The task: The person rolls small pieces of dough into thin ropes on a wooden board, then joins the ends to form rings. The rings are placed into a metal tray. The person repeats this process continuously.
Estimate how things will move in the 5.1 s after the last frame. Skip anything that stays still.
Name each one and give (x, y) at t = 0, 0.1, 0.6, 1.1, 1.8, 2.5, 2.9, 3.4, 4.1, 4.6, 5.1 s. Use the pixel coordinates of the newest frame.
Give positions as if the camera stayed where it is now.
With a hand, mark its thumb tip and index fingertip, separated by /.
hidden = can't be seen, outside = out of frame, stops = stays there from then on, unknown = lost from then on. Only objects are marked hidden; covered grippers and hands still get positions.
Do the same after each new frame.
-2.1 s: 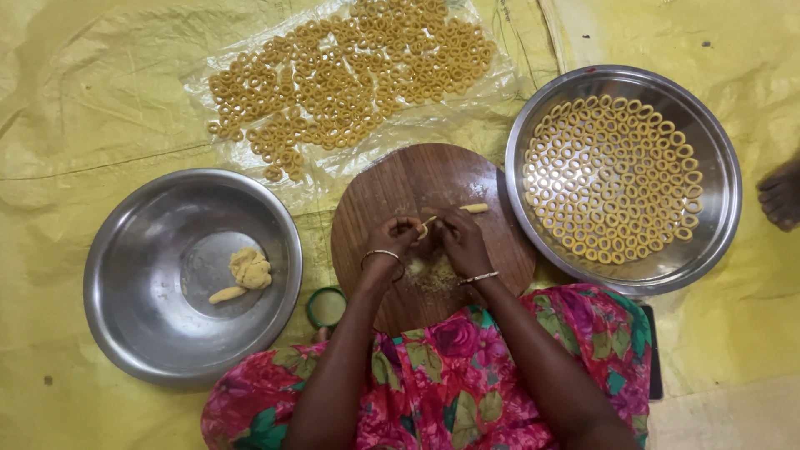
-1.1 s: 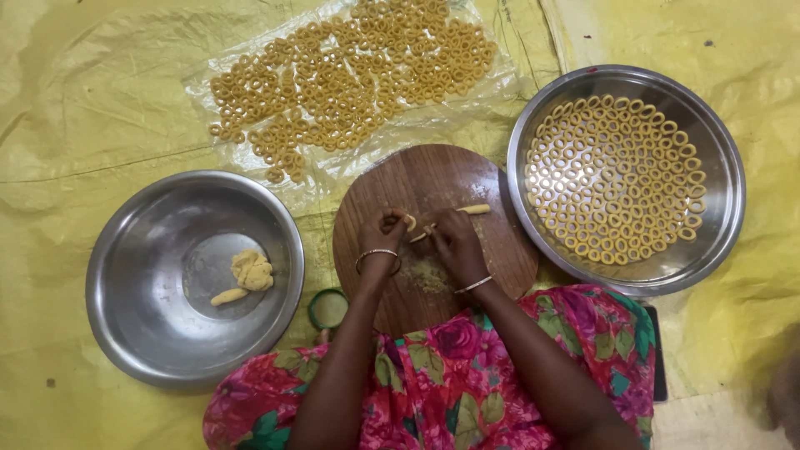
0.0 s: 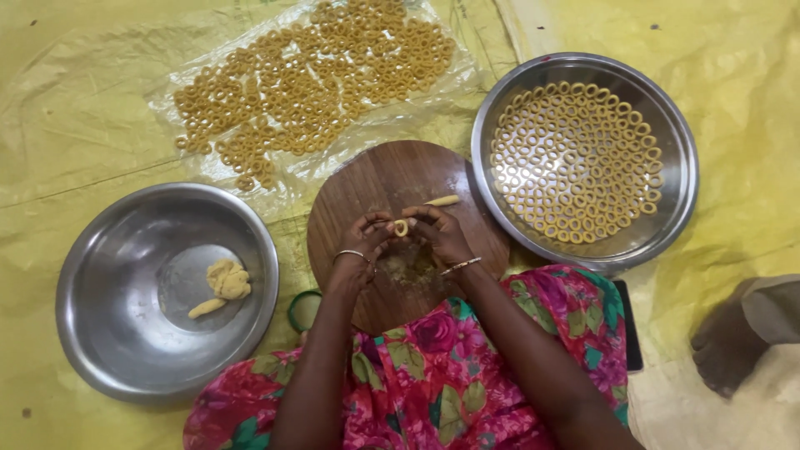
small dough ring: (400, 228) (400, 227) (410, 213) hidden hidden hidden hidden hidden hidden hidden hidden
left hand: (390, 225)/(387, 216) (389, 226)/(387, 216) (398, 222)/(393, 206) (400, 218)/(396, 208) (400, 219)/(396, 210) (397, 219)/(393, 211) (392, 217)/(389, 210) (392, 226)/(387, 214) (398, 226)/(398, 228) (389, 224)/(398, 232) (400, 213)/(400, 212)
right hand: (411, 222)/(406, 213) (412, 220)/(406, 211) (420, 216)/(423, 208) (523, 201)/(525, 197) (515, 197)/(516, 196) (515, 196)/(513, 195) (510, 239)/(523, 222) (479, 191)/(486, 180) (403, 251)/(407, 226) (411, 236)/(412, 224) (421, 228)/(420, 221)

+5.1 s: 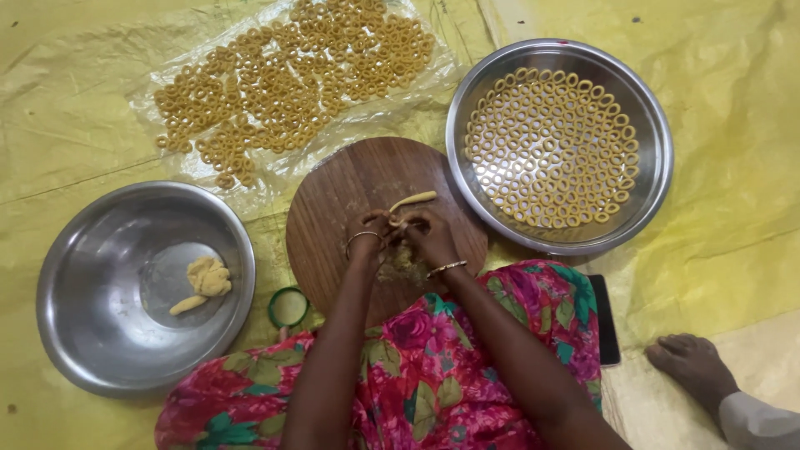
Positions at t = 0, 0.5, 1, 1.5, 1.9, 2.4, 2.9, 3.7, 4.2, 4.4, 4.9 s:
tapered dough rope: (409, 200) (426, 200) hidden hidden hidden (424, 196) (427, 196) (429, 194) (426, 196) (422, 198) (431, 196)
left hand: (385, 214)/(386, 213) (391, 211)/(391, 209) (398, 213)/(395, 212) (394, 217)/(387, 212) (371, 209)/(364, 207) (377, 218)/(377, 214) (393, 220)/(394, 216) (395, 218)/(395, 212) (390, 222)/(390, 213) (388, 220)/(386, 210) (389, 216)/(388, 204)
right hand: (405, 228)/(404, 221) (408, 216)/(408, 206) (414, 212)/(409, 201) (404, 219)/(402, 209) (402, 220)/(401, 211) (394, 224)/(392, 214) (402, 221)/(401, 216) (409, 217)/(406, 213) (407, 216)/(403, 210) (406, 218)/(399, 216) (407, 218)/(412, 206)

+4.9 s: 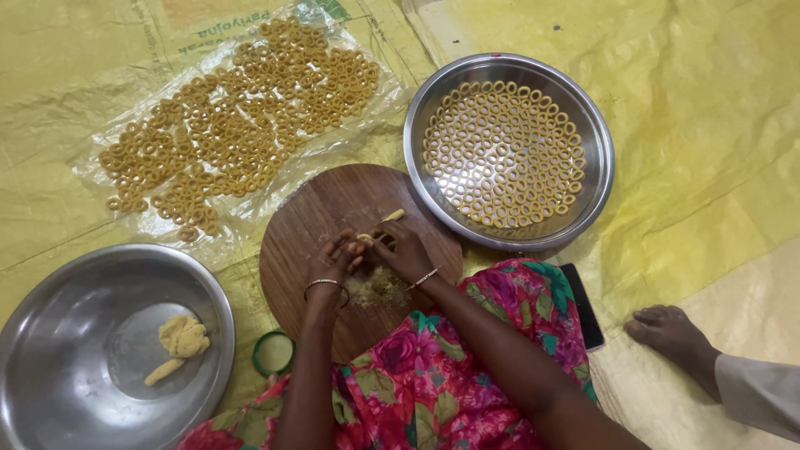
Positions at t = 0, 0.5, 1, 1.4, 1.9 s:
right hand: (372, 244)/(375, 231) (449, 181)/(451, 179) (442, 184)/(443, 184) (440, 182)/(442, 183) (444, 175)/(440, 168)

